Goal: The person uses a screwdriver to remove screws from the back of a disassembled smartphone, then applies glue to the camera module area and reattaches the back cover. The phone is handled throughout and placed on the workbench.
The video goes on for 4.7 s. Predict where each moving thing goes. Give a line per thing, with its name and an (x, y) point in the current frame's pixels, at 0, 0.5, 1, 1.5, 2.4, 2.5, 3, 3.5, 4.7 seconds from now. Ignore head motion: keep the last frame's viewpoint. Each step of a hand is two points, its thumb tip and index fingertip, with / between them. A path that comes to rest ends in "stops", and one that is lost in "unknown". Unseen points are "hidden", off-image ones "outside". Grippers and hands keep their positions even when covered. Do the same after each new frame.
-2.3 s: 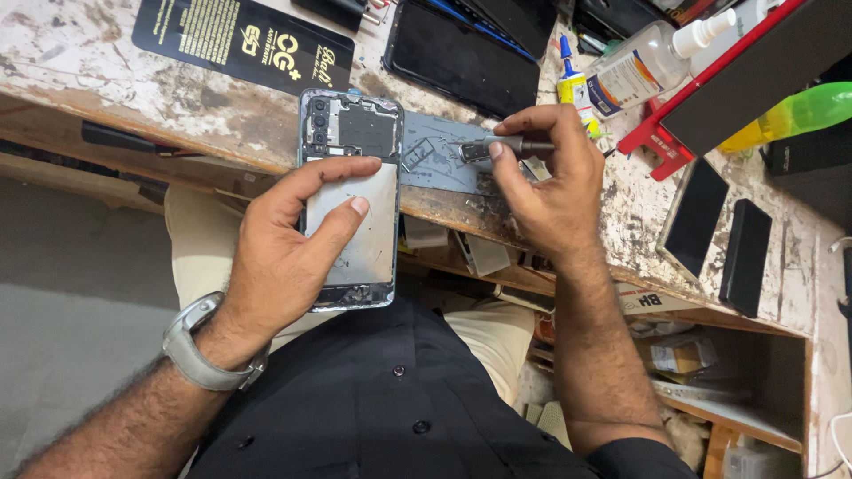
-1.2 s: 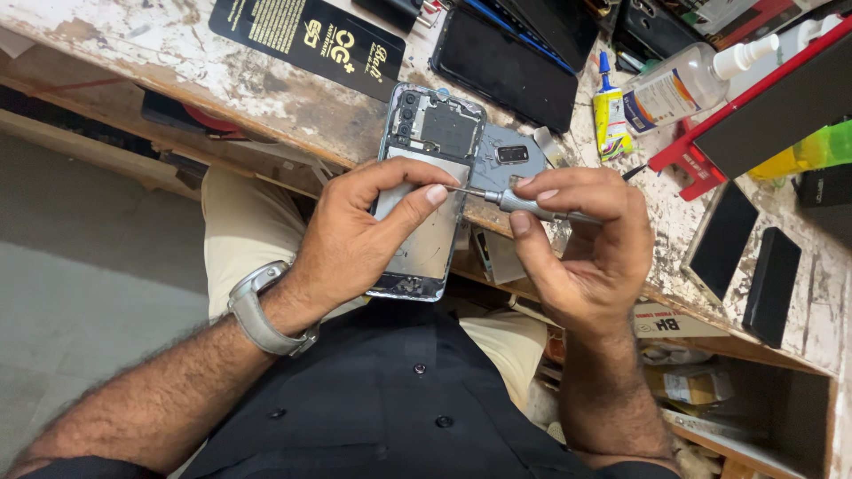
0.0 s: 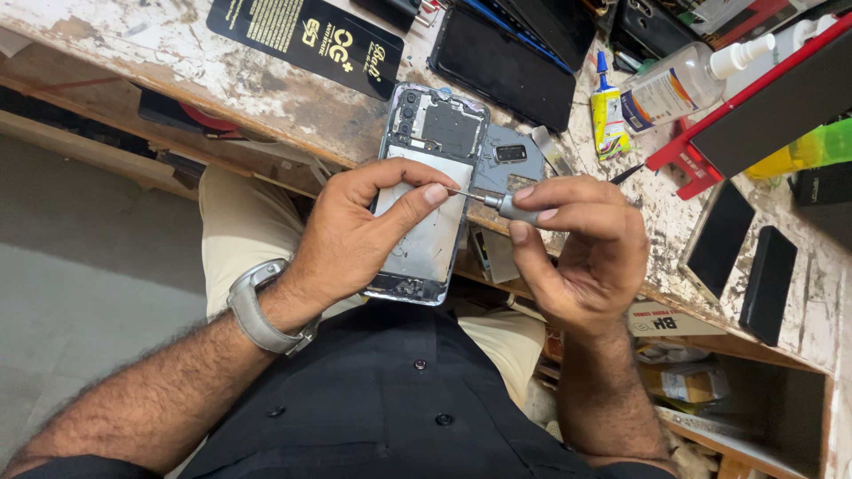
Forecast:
opened smartphone: (425, 194) (429, 197) (430, 200) (433, 202) (444, 203) (447, 202) (469, 212) (462, 227) (381, 172)
silver precision screwdriver: (523, 209) (540, 192) (524, 195) (518, 193) (549, 184) (535, 183) (610, 175) (536, 202) (565, 178)
left hand: (435, 193)/(449, 187) (428, 208)/(458, 161) (432, 213)/(461, 167) (437, 211)/(463, 167) (443, 217)/(466, 173) (446, 216)/(469, 173) (462, 228)/(490, 143) (458, 251)/(441, 126) (394, 186)/(393, 125)
right hand: (517, 221)/(557, 217) (540, 203)/(571, 198) (518, 204)/(545, 203) (524, 211)/(528, 187) (538, 190)/(551, 154) (533, 195)/(542, 172) (596, 162)/(662, 136) (484, 190)/(523, 137) (556, 181)/(588, 168)

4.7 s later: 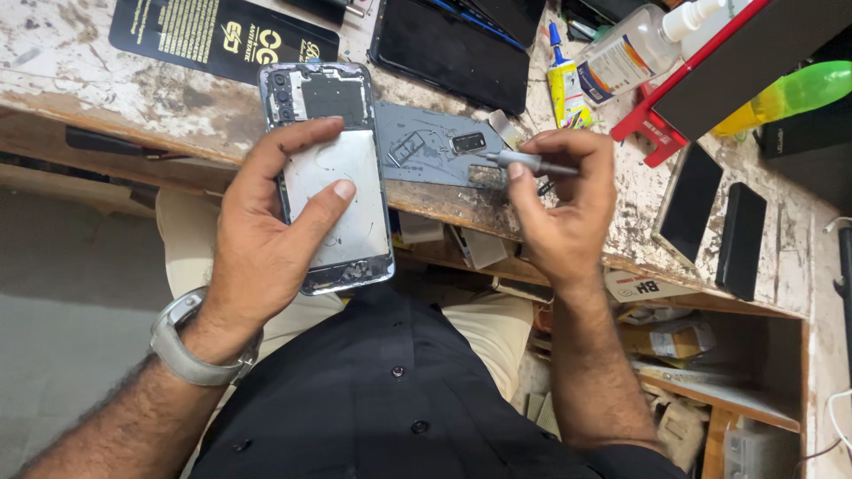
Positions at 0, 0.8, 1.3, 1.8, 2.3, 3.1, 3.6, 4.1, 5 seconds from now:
opened smartphone: (329, 178) (376, 184) (384, 189) (385, 194) (331, 129) (302, 90) stops
silver precision screwdriver: (526, 162) (496, 195) (481, 208) (481, 209) (496, 188) (455, 181) (445, 184) (445, 185) (439, 171)
left hand: (344, 192)/(335, 128) (399, 192)/(403, 172) (395, 188)/(409, 183) (396, 195)/(408, 188) (356, 156)/(337, 75) (328, 140)/(292, 40) (331, 144)/(299, 46) (333, 142)/(300, 45) (331, 144)/(303, 37)
right hand: (518, 166)/(548, 149) (488, 206)/(527, 189) (477, 220)/(518, 213) (481, 221)/(521, 217) (491, 201)/(535, 191) (459, 189)/(474, 185) (454, 196)/(460, 191) (457, 194)/(463, 192) (440, 182)/(443, 152)

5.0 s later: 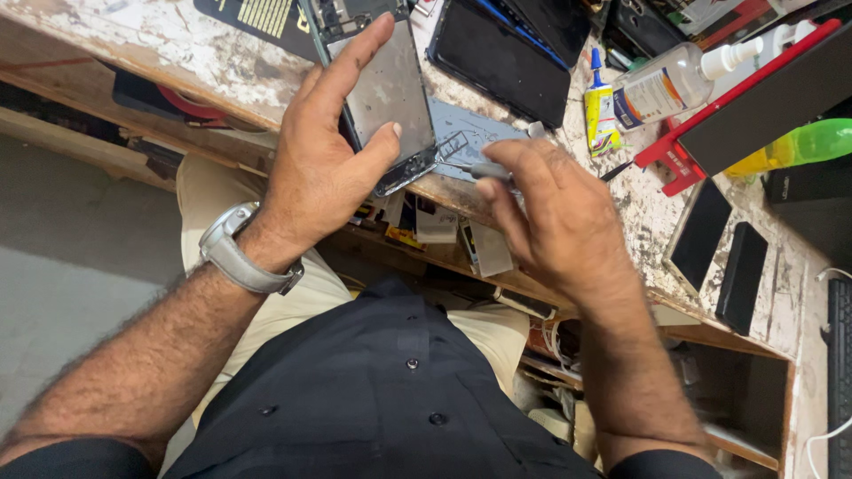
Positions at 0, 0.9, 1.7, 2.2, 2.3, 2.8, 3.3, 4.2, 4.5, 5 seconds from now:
opened smartphone: (373, 80) (379, 73) (379, 71) (371, 88) (370, 95) (375, 99) (388, 106) (409, 111) (410, 113) (406, 105)
silver precision screwdriver: (490, 170) (492, 168) (492, 160) (581, 156) (573, 163) (555, 155) (541, 148) (518, 163) (519, 166) (534, 155)
left hand: (387, 133)/(384, 28) (389, 129)/(383, 26) (387, 128)/(383, 32) (382, 135)/(384, 53) (383, 134)/(387, 62) (399, 136)/(402, 78) (418, 132)/(424, 114) (436, 141)/(436, 132) (434, 144)/(436, 132) (433, 133)/(439, 84)
right hand: (487, 182)/(499, 152) (490, 167)/(501, 139) (482, 172)/(498, 141) (569, 155)/(606, 145) (560, 161)/(594, 153) (540, 149)/(566, 134) (537, 151)/(578, 141) (508, 170)/(551, 163) (505, 173)/(548, 162) (521, 162)/(569, 151)

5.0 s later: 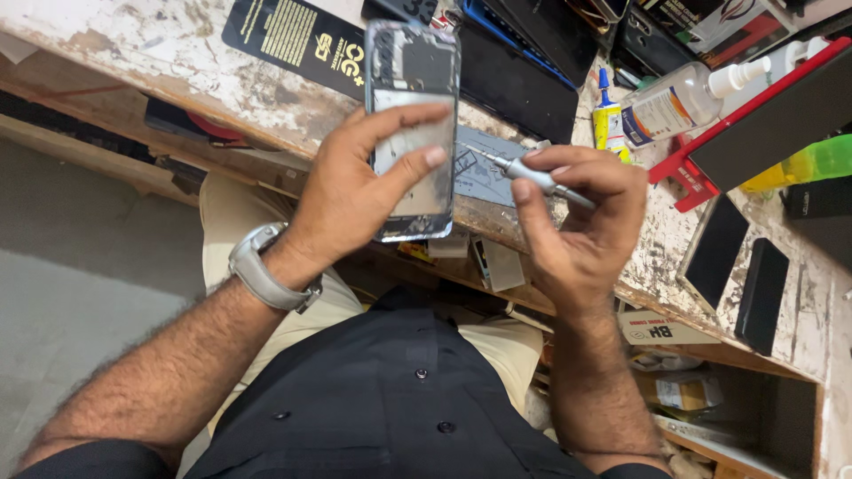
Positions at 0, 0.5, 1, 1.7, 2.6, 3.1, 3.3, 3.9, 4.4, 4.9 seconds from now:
opened smartphone: (413, 130) (370, 68) (373, 73) (374, 73) (376, 68) (370, 67) (364, 69) (365, 75) (378, 104) (382, 107)
silver precision screwdriver: (535, 177) (475, 196) (462, 194) (464, 171) (438, 173) (433, 169) (425, 172) (585, 141) (572, 156) (562, 168)
left hand: (439, 156)/(444, 110) (380, 124)/(371, 25) (378, 125)/(375, 29) (383, 125)/(377, 28) (383, 125)/(377, 25) (383, 120)/(376, 20) (380, 123)/(373, 23) (373, 126)/(362, 35) (404, 133)/(398, 73) (406, 133)/(401, 77)
right hand: (523, 183)/(568, 174) (470, 206)/(499, 195) (458, 204)/(479, 194) (435, 168)/(460, 127) (438, 188)/(438, 160) (441, 194)/(437, 159) (448, 201)/(428, 160) (584, 137)/(606, 125) (571, 155)/(582, 142) (555, 166)/(567, 154)

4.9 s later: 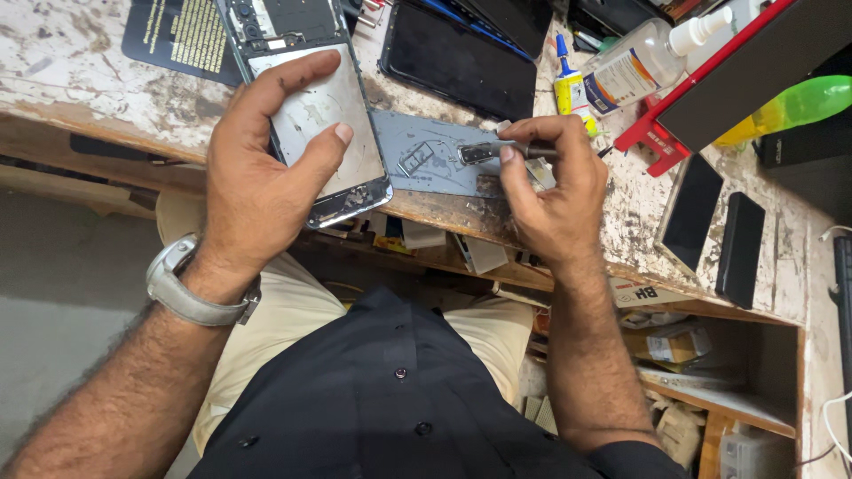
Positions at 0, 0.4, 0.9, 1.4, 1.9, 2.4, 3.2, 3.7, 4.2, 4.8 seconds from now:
opened smartphone: (309, 106) (316, 100) (321, 105) (320, 100) (305, 83) (306, 79) (297, 73) (303, 69) (293, 68) (295, 60)
silver precision screwdriver: (519, 149) (479, 133) (441, 129) (441, 133) (446, 164) (400, 188) (370, 178) hidden hidden hidden
left hand: (341, 131)/(325, 70) (349, 126)/(360, 103) (352, 127)/(355, 113) (353, 127)/(359, 112) (326, 124)/(312, 34) (321, 131)/(302, 34) (320, 130)/(298, 16) (324, 129)/(306, 19) (317, 125)/(297, 25) (319, 125)/(296, 24)
right hand: (512, 147)/(523, 134) (483, 135)/(512, 133) (443, 133)/(472, 127) (439, 144)/(469, 137) (449, 171)/(477, 161) (403, 197)/(419, 189) (365, 180)/(361, 150) (385, 189)/(369, 165) (377, 206)/(357, 175) (358, 203)/(351, 157)

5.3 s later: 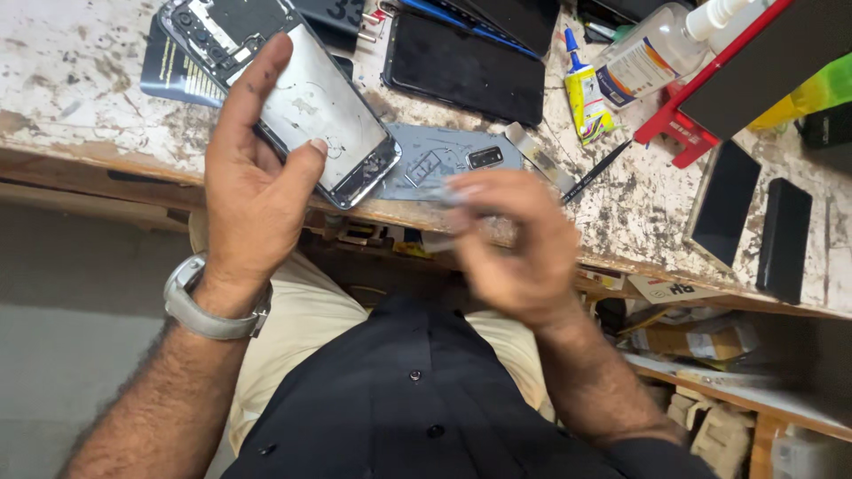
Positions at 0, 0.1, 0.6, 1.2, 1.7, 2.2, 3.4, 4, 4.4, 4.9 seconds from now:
opened smartphone: (282, 90) (282, 97) (285, 150) (298, 149) (319, 107) (318, 110) (346, 121) (349, 122) (348, 128) (360, 141)
silver precision screwdriver: (450, 196) (533, 179) (520, 197) (522, 191) (512, 171) (506, 167) (438, 163) (441, 164) (467, 142) (451, 91)
left hand: (318, 143)/(279, 48) (311, 148)/(278, 52) (304, 162)/(284, 105) (317, 167)/(297, 111) (334, 135)/(315, 80) (332, 138)/(318, 78) (372, 150)/(374, 134) (371, 152)/(376, 139) (366, 150)/(373, 106) (364, 165)/(385, 117)
right hand: (451, 209)/(471, 194) (523, 182)/(558, 166) (520, 193)/(553, 179) (518, 197)/(545, 179) (504, 180)/(532, 165) (499, 169)/(523, 159) (437, 176)/(469, 168) (440, 178)/(471, 166) (458, 156)/(493, 145) (448, 106)/(475, 89)

